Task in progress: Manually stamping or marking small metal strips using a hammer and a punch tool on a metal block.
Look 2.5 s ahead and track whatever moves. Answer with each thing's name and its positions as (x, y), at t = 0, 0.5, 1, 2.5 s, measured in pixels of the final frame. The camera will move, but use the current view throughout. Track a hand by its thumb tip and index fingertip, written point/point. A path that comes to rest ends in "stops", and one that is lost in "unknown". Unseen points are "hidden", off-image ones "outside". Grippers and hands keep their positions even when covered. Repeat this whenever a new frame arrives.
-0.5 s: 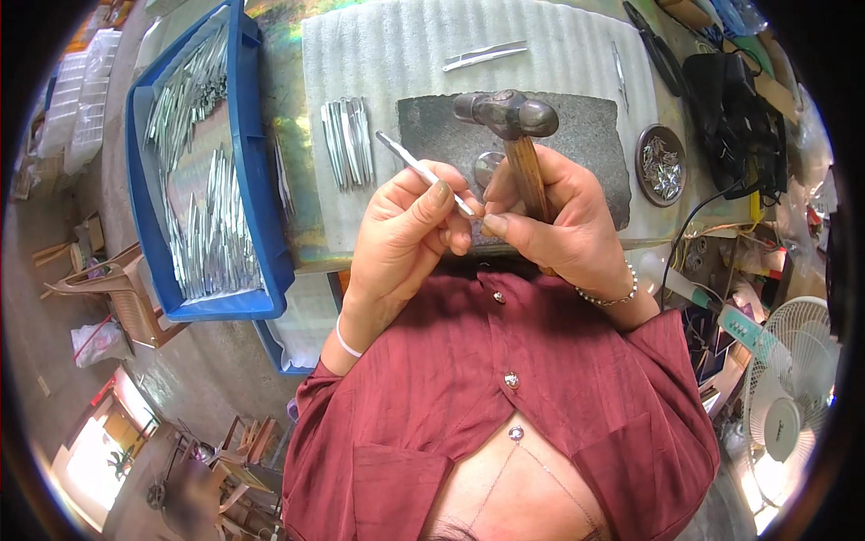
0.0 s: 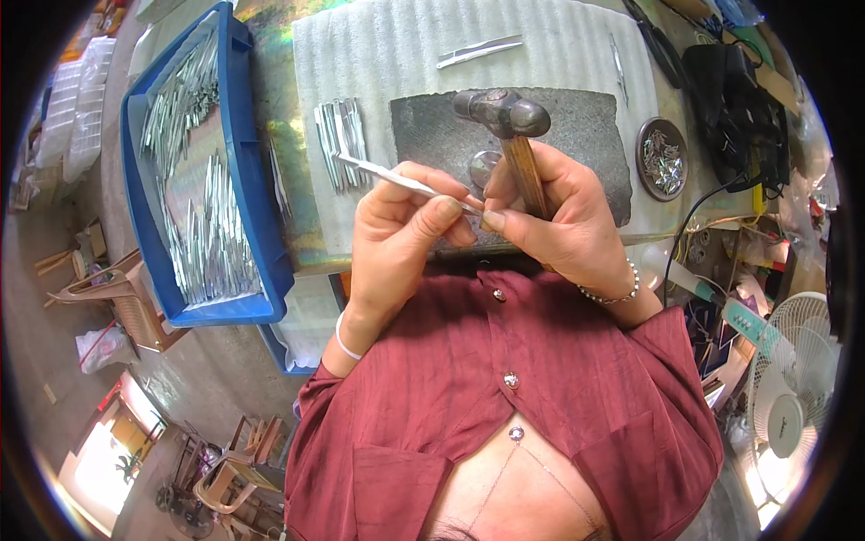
ball-peen hammer with wooden handle: (516, 145) (526, 149) (531, 154) (537, 148)
slim silver metal tweezers: (406, 183) (384, 172) (397, 157) (423, 175)
left hand: (447, 198)/(456, 189) (408, 181)/(419, 172) (446, 166)/(445, 157) (467, 176)/(468, 170)
right hand: (495, 219)/(497, 196) (510, 195)/(515, 146) (514, 200)/(523, 161) (530, 185)/(530, 162)

